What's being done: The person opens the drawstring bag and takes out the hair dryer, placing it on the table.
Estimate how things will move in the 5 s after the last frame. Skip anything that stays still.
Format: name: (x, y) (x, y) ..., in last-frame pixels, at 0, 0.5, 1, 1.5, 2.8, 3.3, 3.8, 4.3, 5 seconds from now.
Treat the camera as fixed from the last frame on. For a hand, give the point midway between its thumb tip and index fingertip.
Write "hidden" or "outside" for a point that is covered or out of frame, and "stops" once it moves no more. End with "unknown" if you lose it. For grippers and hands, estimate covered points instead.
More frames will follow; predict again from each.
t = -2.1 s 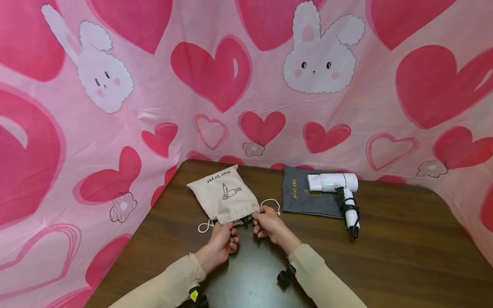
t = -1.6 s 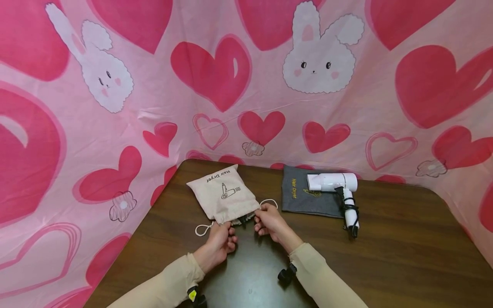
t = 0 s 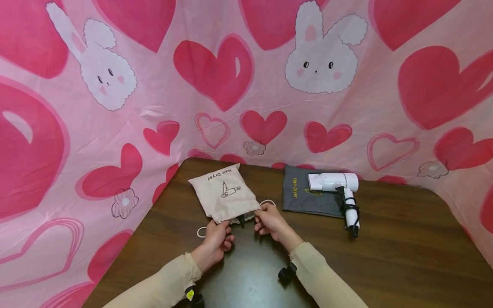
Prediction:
left hand: (227, 223) (221, 223) (218, 225) (221, 225) (216, 228) (219, 226) (215, 228) (212, 228) (217, 227)
right hand: (255, 215) (258, 214) (259, 213) (258, 214) (263, 211) stops

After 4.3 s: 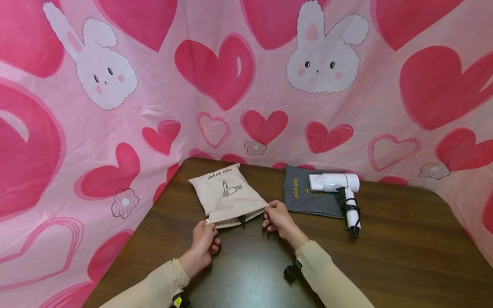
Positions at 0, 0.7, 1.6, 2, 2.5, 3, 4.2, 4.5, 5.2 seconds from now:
left hand: (212, 229) (217, 227) (218, 225) (216, 226) (220, 228) (227, 229) (208, 169) (207, 167) (213, 177)
right hand: (265, 211) (263, 212) (263, 213) (265, 213) (266, 211) (268, 208) (265, 224) (259, 226) (255, 226)

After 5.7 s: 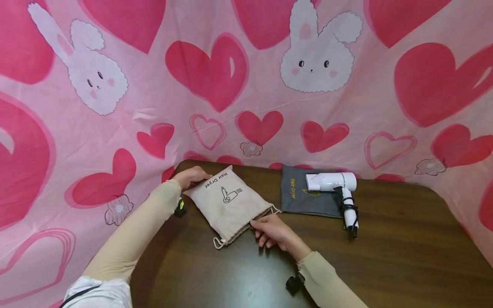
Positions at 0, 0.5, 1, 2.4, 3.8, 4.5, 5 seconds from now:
right hand: (251, 230) (250, 230) (249, 231) (254, 235) (260, 236) (256, 229) (253, 227)

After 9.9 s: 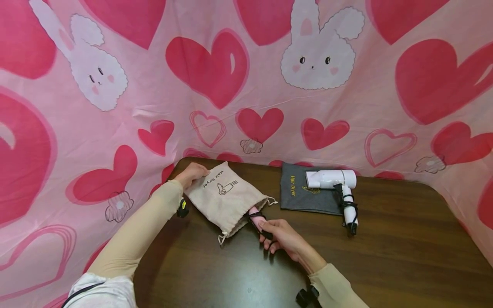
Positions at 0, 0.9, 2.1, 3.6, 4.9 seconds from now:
beige drawstring bag: (225, 197) (224, 197) (223, 194) (221, 194) (218, 187)
pink hair dryer with black cord: (257, 216) (257, 214) (257, 211) (256, 209) (260, 198)
left hand: (207, 175) (205, 175) (203, 174) (193, 179) (190, 177)
right hand: (259, 232) (261, 235) (264, 235) (263, 231) (268, 227)

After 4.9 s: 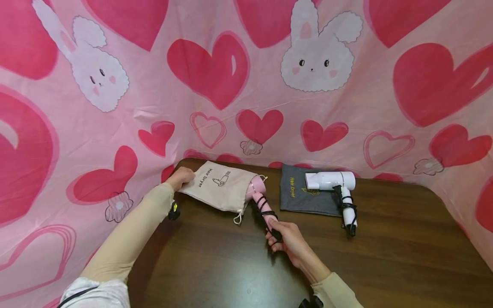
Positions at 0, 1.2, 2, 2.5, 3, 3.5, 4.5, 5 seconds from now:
pink hair dryer with black cord: (260, 198) (262, 195) (267, 196) (271, 197) (273, 197) (274, 196) (280, 192) (286, 189)
left hand: (190, 178) (185, 177) (185, 177) (184, 180) (187, 182) (209, 183) (220, 196) (227, 193)
right hand: (267, 227) (272, 226) (277, 227) (283, 228) (285, 227) (287, 226) (293, 222) (297, 219)

